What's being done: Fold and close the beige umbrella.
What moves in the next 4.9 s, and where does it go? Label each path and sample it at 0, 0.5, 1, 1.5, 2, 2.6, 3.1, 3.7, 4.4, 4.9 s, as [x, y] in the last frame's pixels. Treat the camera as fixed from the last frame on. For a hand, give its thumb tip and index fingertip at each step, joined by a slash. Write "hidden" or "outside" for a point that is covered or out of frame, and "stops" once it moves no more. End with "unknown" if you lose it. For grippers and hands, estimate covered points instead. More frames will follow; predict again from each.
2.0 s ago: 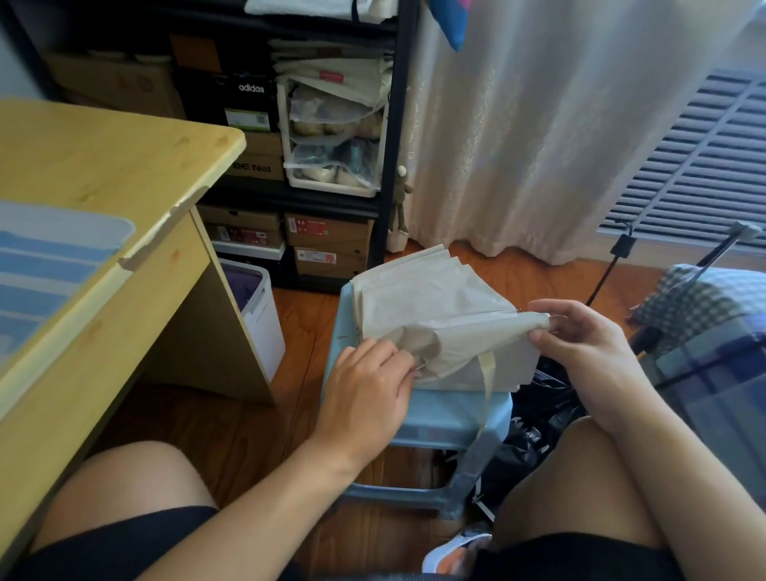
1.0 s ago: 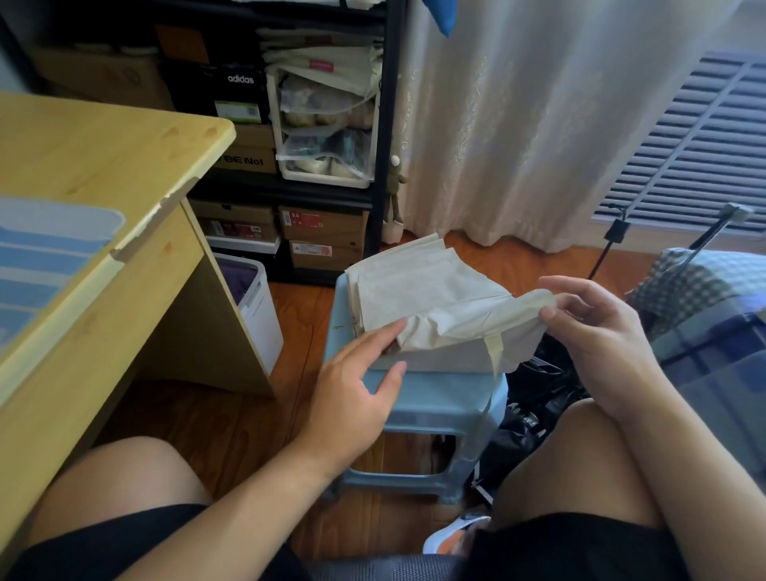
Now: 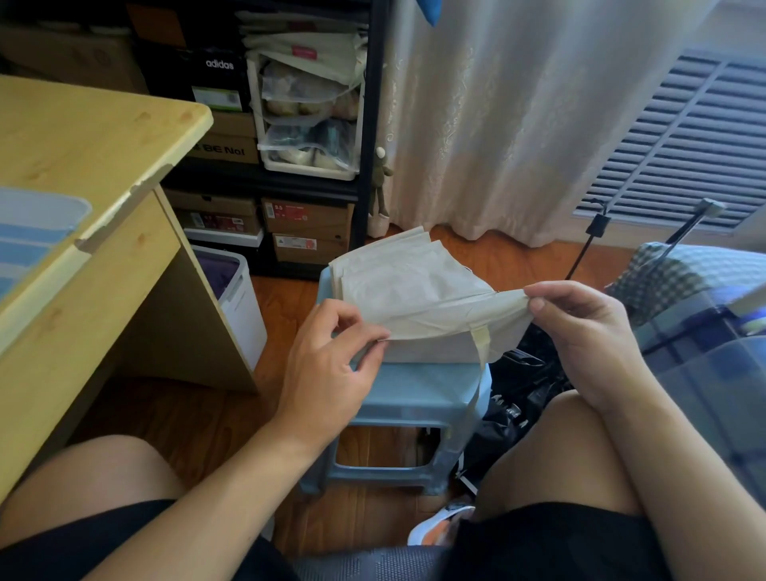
beige folding umbrella: [421, 315] [423, 315] [415, 311] [415, 294] [416, 303] [419, 300] [413, 304] [419, 306] [426, 319] [423, 301]
left hand: [382, 340]/[380, 330] [373, 328]/[380, 321] [376, 315]/[380, 314] [349, 261]/[353, 263] [351, 269]/[355, 271] [394, 324]/[391, 293] [363, 307]/[353, 280] [346, 326]/[345, 309] [350, 293]/[345, 268] [358, 238]/[359, 239]
right hand: [534, 301]/[526, 292] [520, 303]/[524, 300] [469, 306]/[487, 304] [428, 145]/[433, 153] [449, 258]/[463, 274] [447, 249]/[453, 255] [509, 304]/[503, 299] [517, 300]/[516, 323] [465, 253]/[443, 217] [445, 183]/[448, 206]

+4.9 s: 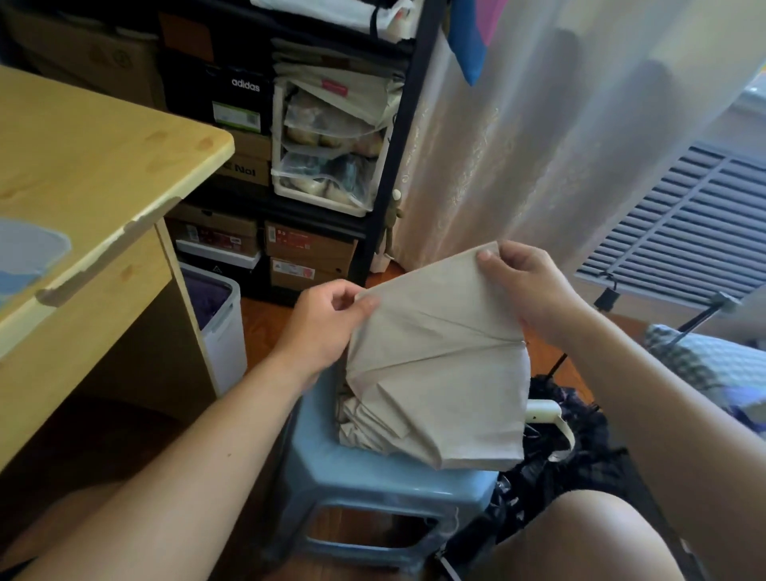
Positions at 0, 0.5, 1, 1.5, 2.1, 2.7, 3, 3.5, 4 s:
beige folding umbrella: [438, 377] [436, 373] [431, 376] [429, 375] [430, 389] [436, 395] [440, 389] [440, 399] [443, 402]
left hand: [374, 297]/[375, 298] [382, 321]/[383, 312] [371, 312]/[379, 320] [366, 338]/[363, 346] [341, 335]/[331, 333] [383, 416]/[379, 402] [398, 416]/[394, 400] [369, 379]/[373, 366] [391, 395]/[398, 364]
right hand: [477, 251]/[476, 275] [476, 281]/[472, 286] [470, 300]/[487, 321] [482, 299]/[493, 324] [499, 345]/[501, 345] [511, 419]/[504, 383] [517, 401]/[510, 396] [543, 384]/[545, 333] [549, 381]/[551, 356]

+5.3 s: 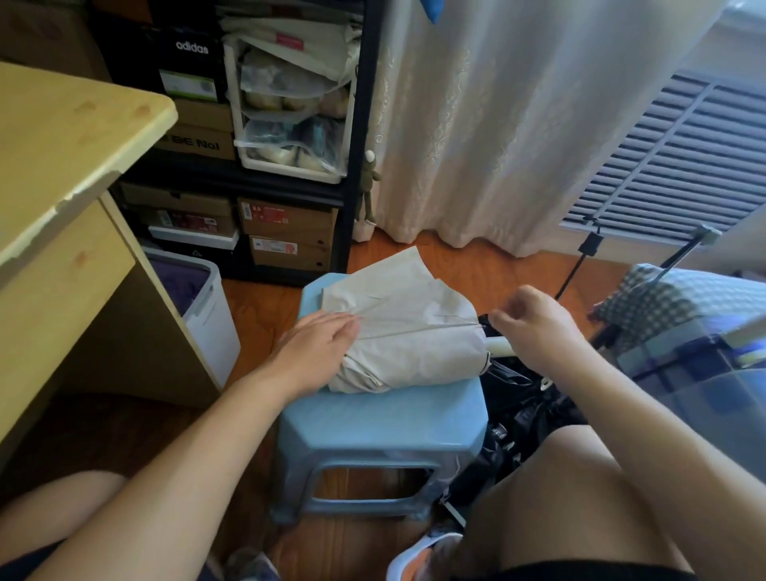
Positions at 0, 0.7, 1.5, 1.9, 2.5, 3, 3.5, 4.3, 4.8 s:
beige folding umbrella: [409, 338] [406, 345] [416, 349] [417, 346] [415, 352] [416, 353] [419, 354] [416, 353] [411, 345]
left hand: [352, 321]/[354, 313] [317, 356]/[326, 353] [366, 334]/[360, 351] [369, 343]/[371, 343] [343, 345]/[322, 317] [354, 358]/[327, 310] [343, 347]/[329, 293] [356, 338]/[359, 313] [330, 292]/[327, 288]
right hand: [498, 309]/[503, 314] [518, 333]/[513, 344] [493, 345]/[485, 333] [491, 333]/[484, 318] [506, 321]/[501, 305] [510, 319]/[507, 306] [517, 316]/[514, 305] [514, 321]/[512, 301] [456, 280]/[446, 284]

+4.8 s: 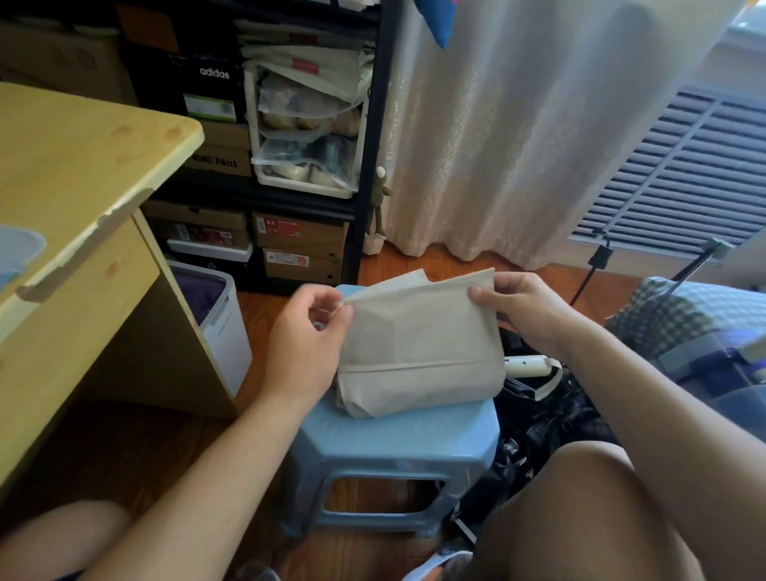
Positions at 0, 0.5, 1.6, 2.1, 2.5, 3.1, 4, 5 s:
beige folding umbrella: [423, 355] [423, 349] [422, 364] [421, 355] [424, 357] [418, 380] [405, 367] [407, 353]
left hand: [344, 302]/[342, 298] [390, 344]/[379, 318] [343, 364]/[343, 352] [344, 355]/[343, 333] [373, 365]/[371, 353] [373, 399]/[346, 327] [347, 363]/[343, 324] [341, 291]/[336, 291]
right hand: [467, 291]/[457, 295] [490, 287]/[493, 289] [542, 336]/[545, 349] [462, 250]/[459, 258] [425, 279]/[420, 243] [505, 394]/[481, 390] [442, 400]/[437, 355] [436, 265]/[441, 252]

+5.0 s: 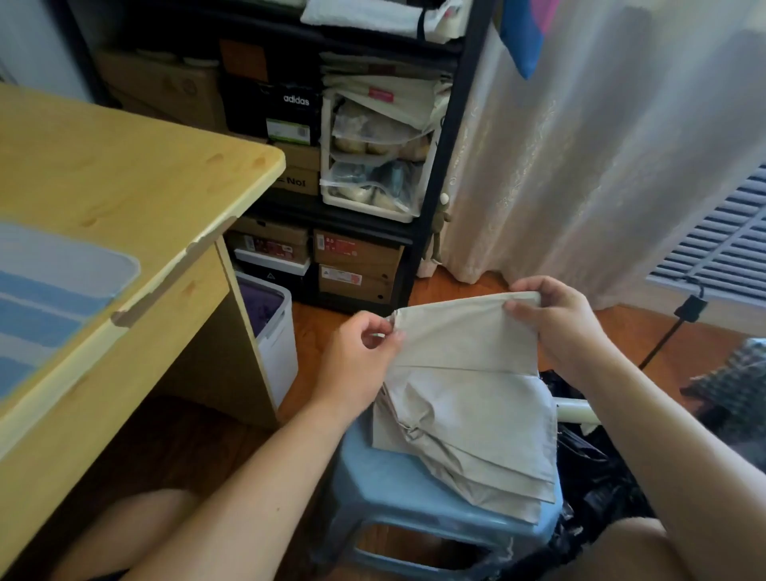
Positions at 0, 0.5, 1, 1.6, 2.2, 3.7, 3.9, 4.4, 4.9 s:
left hand: [400, 326]/[395, 325] [403, 328]/[407, 325] [397, 321]/[386, 306] [394, 289]/[395, 293] [399, 320]/[401, 314] [407, 322]/[401, 330] [396, 327]/[390, 336] [376, 309]/[380, 307] [401, 321]/[403, 320]
right hand: [503, 307]/[511, 294] [508, 309]/[520, 296] [513, 307]/[522, 289] [508, 305]/[498, 304] [514, 306]/[505, 302] [419, 316]/[419, 318] [421, 318]/[421, 323] [431, 308]/[429, 314] [425, 312]/[424, 317]

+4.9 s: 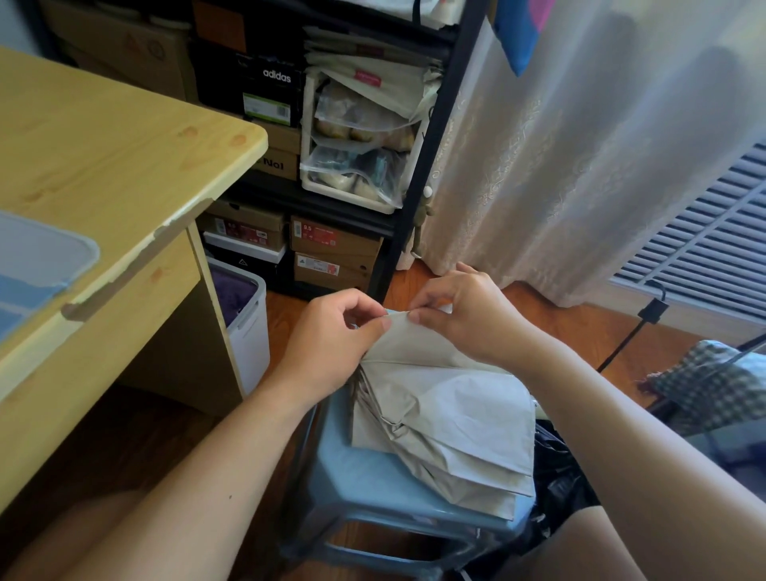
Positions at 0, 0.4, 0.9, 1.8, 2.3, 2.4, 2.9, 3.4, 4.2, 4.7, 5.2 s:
left hand: [387, 318]/[388, 317] [388, 329]/[375, 323] [388, 322]/[384, 300] [378, 315]/[383, 317] [351, 304]/[355, 301] [343, 296]/[345, 294] [385, 413]/[394, 397] [386, 373]/[384, 350] [404, 357]/[400, 326] [400, 359]/[400, 302] [394, 357]/[408, 321]
right hand: [411, 309]/[411, 315] [410, 306]/[409, 311] [409, 309]/[410, 314] [400, 310]/[399, 313] [513, 297]/[505, 306] [520, 305]/[512, 318] [506, 452]/[527, 428] [554, 382]/[545, 382] [546, 346]/[534, 349] [559, 344]/[549, 351] [556, 345]/[550, 349]

